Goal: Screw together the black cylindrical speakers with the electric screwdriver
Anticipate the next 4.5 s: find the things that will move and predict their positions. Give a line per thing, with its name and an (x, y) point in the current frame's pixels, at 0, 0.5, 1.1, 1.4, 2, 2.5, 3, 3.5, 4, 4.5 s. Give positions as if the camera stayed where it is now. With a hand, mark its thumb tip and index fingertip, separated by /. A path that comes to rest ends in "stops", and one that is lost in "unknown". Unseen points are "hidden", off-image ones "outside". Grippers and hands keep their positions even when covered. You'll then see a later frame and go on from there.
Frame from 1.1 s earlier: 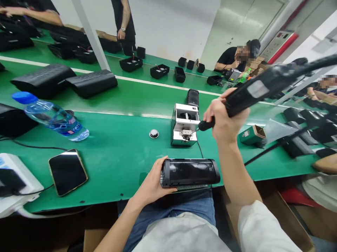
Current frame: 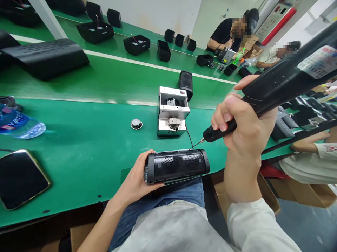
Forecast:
black electric screwdriver: (271, 90) (246, 106) (227, 119) (261, 68) (211, 61) (213, 68) (241, 76) (292, 111) (261, 124) (246, 105)
left hand: (161, 179)/(153, 152) (166, 193)/(154, 153) (165, 188)/(154, 153) (159, 181)/(153, 152) (160, 181)/(153, 152) (161, 180)/(154, 152) (161, 179)/(154, 152) (160, 178)/(153, 152) (157, 181)/(152, 153) (165, 189)/(155, 152)

